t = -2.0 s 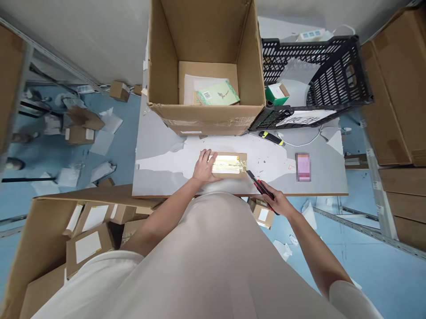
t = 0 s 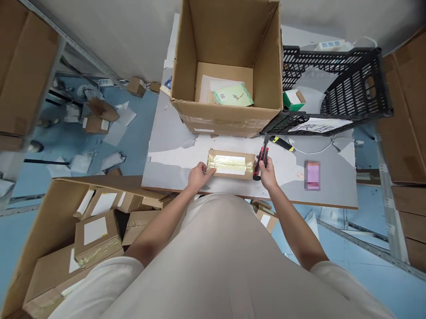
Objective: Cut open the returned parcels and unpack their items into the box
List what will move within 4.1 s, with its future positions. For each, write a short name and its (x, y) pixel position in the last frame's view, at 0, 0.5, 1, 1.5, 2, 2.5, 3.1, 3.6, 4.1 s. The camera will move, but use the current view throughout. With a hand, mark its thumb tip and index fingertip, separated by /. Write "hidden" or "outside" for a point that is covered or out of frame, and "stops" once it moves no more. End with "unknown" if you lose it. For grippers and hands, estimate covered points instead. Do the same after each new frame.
red and black utility knife: (262, 159) (264, 176) (264, 176) (265, 176) (267, 178) (264, 189) (273, 185) (258, 172) (257, 182)
left hand: (214, 170)/(207, 169) (228, 178)/(226, 152) (229, 179)/(225, 152) (230, 179)/(225, 152) (230, 178)/(225, 153) (231, 178)/(225, 153) (222, 180)/(210, 153) (211, 167)/(212, 166) (209, 185)/(210, 174)
right hand: (260, 161)/(259, 157) (264, 179)/(267, 168) (264, 180)/(267, 169) (266, 180)/(265, 168) (266, 186)/(263, 173) (261, 190)/(260, 177) (270, 189)/(270, 183) (257, 173)/(257, 170) (257, 184)/(256, 181)

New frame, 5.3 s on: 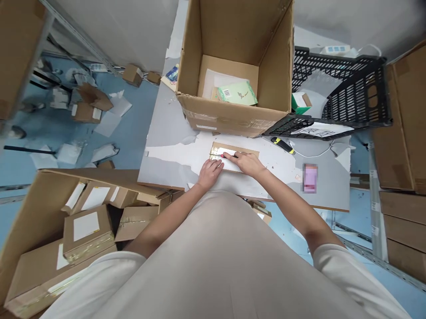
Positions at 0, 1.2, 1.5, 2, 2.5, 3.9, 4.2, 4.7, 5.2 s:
red and black utility knife: (234, 157) (271, 171) (286, 180) (267, 180) (267, 175) (274, 182) (253, 168) (255, 185) (263, 162)
left hand: (220, 169)/(224, 166) (221, 170)/(225, 165) (222, 171)/(225, 164) (232, 175)/(232, 147) (233, 174)/(232, 146) (236, 168)/(227, 143) (227, 175)/(221, 161) (234, 154)/(231, 139) (218, 168)/(205, 160)
right hand: (239, 161)/(224, 154) (281, 176)/(265, 166) (294, 187)/(284, 174) (266, 184)/(266, 172) (267, 180)/(268, 169) (270, 185)/(270, 176) (251, 168)/(251, 166) (253, 185)/(253, 182) (260, 164)/(260, 160)

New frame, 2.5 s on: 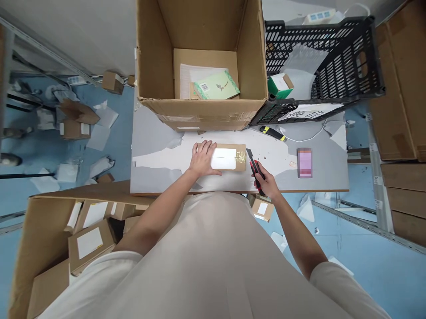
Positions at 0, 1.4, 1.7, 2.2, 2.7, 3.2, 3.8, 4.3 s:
red and black utility knife: (255, 169) (264, 176) (239, 164) (243, 182) (248, 157) (252, 170) stops
left hand: (222, 173)/(217, 144) (224, 166)/(211, 141) (215, 174)/(208, 161) (219, 152)/(215, 136) (205, 169)/(191, 163) (216, 175)/(208, 147) stops
right hand: (257, 174)/(258, 162) (260, 179)/(261, 169) (238, 164)/(239, 161) (242, 182)/(243, 178) (247, 159)/(248, 154) (252, 175)/(253, 163) (250, 175)/(252, 162) (254, 177)/(250, 163)

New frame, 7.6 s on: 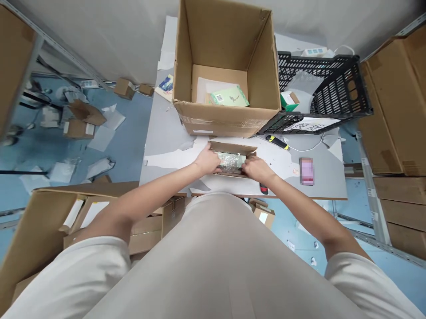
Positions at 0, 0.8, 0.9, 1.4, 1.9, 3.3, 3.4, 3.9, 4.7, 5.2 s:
small brown cardboard parcel: (230, 161) (230, 170) (231, 170) (230, 168) (228, 168) (223, 142) stops
green and white product box: (230, 161) (231, 163) (229, 164) (225, 163) (225, 162) (252, 179) (247, 182) (233, 178) (232, 176) (231, 173)
left hand: (220, 172)/(213, 166) (220, 175)/(224, 163) (219, 174)/(222, 171) (210, 176)/(209, 179) (208, 175)/(210, 178) (217, 179)/(210, 155) (224, 185)/(211, 161) (231, 186)/(232, 163) (235, 186)/(231, 165) (220, 174)/(227, 161)
right hand: (244, 169)/(245, 171) (229, 176)/(223, 177) (231, 178)/(224, 179) (238, 163)/(235, 160) (236, 171)/(237, 153) (272, 184)/(275, 166) (267, 185)/(268, 169) (235, 190)/(234, 169) (239, 171)/(237, 163) (233, 181)/(231, 171)

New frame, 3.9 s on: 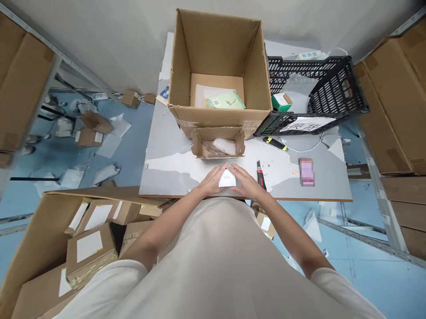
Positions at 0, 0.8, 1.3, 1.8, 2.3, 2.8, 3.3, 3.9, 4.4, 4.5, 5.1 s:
cream white bottle: hidden (226, 177) (226, 177) (227, 180) (231, 178) (234, 169) (239, 155) (246, 162) (242, 153) (242, 152) (241, 149)
left hand: (228, 187)/(228, 163) (231, 186)/(227, 166) (216, 175)/(223, 162) (226, 189)/(225, 165) (228, 189)/(227, 166) (227, 189)/(226, 166) (232, 194)/(216, 157) (228, 179)/(239, 169) (227, 177)/(225, 168) (220, 172)/(227, 167) (236, 180)/(222, 163)
right hand: (231, 190)/(230, 170) (235, 171)/(234, 164) (230, 182)/(227, 172) (232, 184)/(224, 173) (237, 184)/(228, 171) (243, 173)/(234, 155) (258, 139)/(245, 121) (256, 127)/(245, 130) (264, 125)/(250, 119) (266, 131)/(253, 117) (253, 123)/(253, 120)

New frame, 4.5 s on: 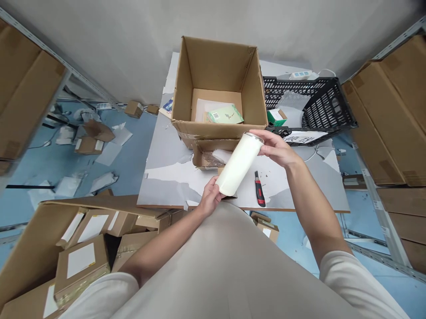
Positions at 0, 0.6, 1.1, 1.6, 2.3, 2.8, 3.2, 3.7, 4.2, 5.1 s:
green and white product box: (226, 197) (226, 197) (226, 197) (226, 197) (222, 186) (226, 187) (224, 189) (226, 191) stops
cream white bottle: (239, 165) (238, 162) (240, 165) (238, 166) (245, 183) (231, 188) (226, 191) (227, 191) hidden hidden
left hand: (219, 184)/(225, 179) (234, 192)/(221, 175) (221, 189)/(228, 181) (226, 193)/(225, 180) (221, 192)/(218, 176) (221, 193)/(220, 185) (219, 196)/(217, 191) (226, 202)/(223, 190) (224, 200)/(225, 192) (223, 199)/(224, 187)
right hand: (261, 146)/(248, 133) (249, 139)/(249, 135) (253, 139)/(253, 137) (250, 146)/(252, 140) (257, 189)/(268, 179) (232, 196)/(230, 189) (225, 196)/(221, 195) (236, 189)/(239, 180) (231, 195)/(228, 186) (232, 198)/(228, 191)

